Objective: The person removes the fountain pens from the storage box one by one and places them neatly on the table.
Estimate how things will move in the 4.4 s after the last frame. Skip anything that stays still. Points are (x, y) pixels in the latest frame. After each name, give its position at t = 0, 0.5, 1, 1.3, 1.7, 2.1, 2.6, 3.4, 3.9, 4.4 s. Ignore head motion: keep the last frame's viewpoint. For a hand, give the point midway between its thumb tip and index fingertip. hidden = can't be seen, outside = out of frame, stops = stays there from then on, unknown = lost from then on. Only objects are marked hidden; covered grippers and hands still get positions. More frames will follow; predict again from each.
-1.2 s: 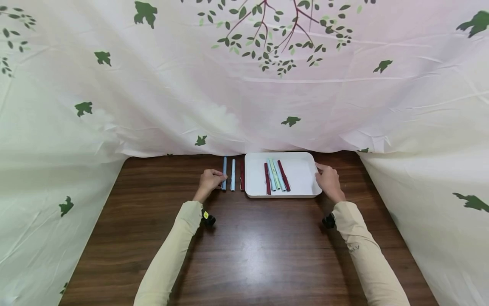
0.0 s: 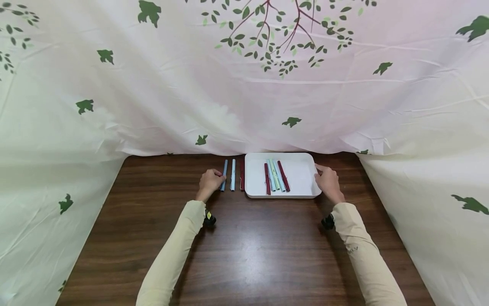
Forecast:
dark red fountain pen: (267, 178) (267, 178) (267, 178) (267, 178) (267, 178) (267, 178) (266, 178) (263, 178) (264, 174) (261, 171)
left hand: (226, 177) (227, 170) (239, 167) (254, 169) (267, 174) (270, 179) (270, 186) (266, 186) (268, 180) (266, 177)

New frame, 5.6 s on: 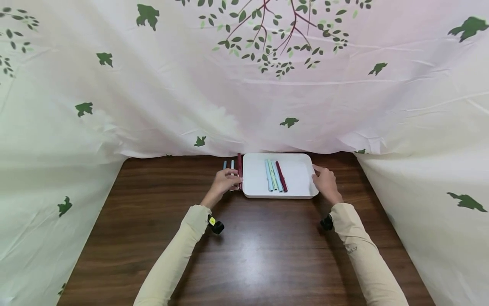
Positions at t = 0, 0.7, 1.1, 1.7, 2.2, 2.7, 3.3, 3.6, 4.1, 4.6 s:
dark red fountain pen: (240, 172) (222, 173) (215, 175) stops
left hand: (244, 177) (223, 176) (217, 179) (216, 181) (214, 181) (216, 175) (245, 169) (261, 174) (277, 183) (287, 187)

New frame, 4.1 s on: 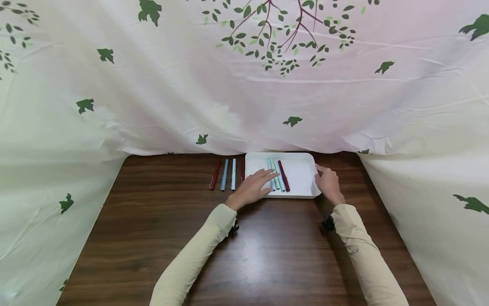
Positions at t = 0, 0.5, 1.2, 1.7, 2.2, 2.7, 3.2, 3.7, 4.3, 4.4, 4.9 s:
light blue fountain pen: (270, 171) (270, 171) (261, 169) (255, 170) (259, 181) (260, 174) (261, 174) (262, 170) (261, 170) (261, 169) (257, 168)
pale green fountain pen: (274, 170) (274, 170) (271, 169) (264, 169) (262, 181) (267, 182) stops
light blue fountain pen: (280, 176) (280, 176) (275, 168) (267, 169) (266, 181) (275, 181) stops
left hand: (280, 183) (290, 186) (289, 188) (276, 188) (264, 182) (261, 185) (263, 180) (265, 179) (264, 177) (264, 176) (259, 174)

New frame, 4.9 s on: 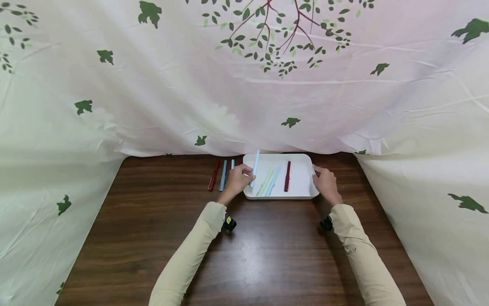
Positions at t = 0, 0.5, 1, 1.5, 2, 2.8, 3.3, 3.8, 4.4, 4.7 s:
light blue fountain pen: (255, 168) (242, 169) (229, 168) (214, 170) (205, 174) stops
left hand: (257, 175) (244, 174) (230, 173) (215, 173) (206, 178) (204, 182) (203, 180) (203, 175) (219, 167) (231, 165)

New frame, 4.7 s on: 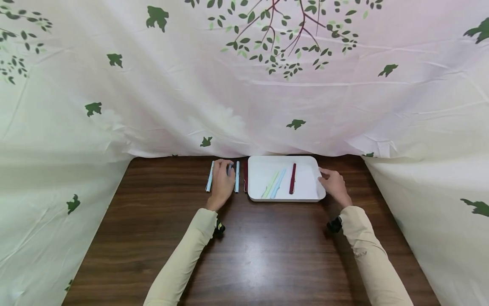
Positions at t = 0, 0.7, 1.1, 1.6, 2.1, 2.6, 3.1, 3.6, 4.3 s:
pale green fountain pen: (270, 184) (270, 184) (270, 184) (271, 183) (270, 183) (269, 179) (268, 178) (264, 173) (243, 170)
left hand: (236, 167) (266, 180) (271, 187) (271, 189) (268, 192) (270, 190) (271, 186) (266, 180) (245, 175)

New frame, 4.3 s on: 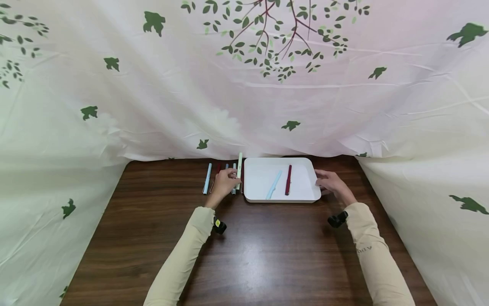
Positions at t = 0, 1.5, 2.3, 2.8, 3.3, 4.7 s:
pale green fountain pen: (239, 171) (197, 179) stops
left hand: (242, 176) (199, 182) (199, 180) (210, 172) (242, 168) (296, 194)

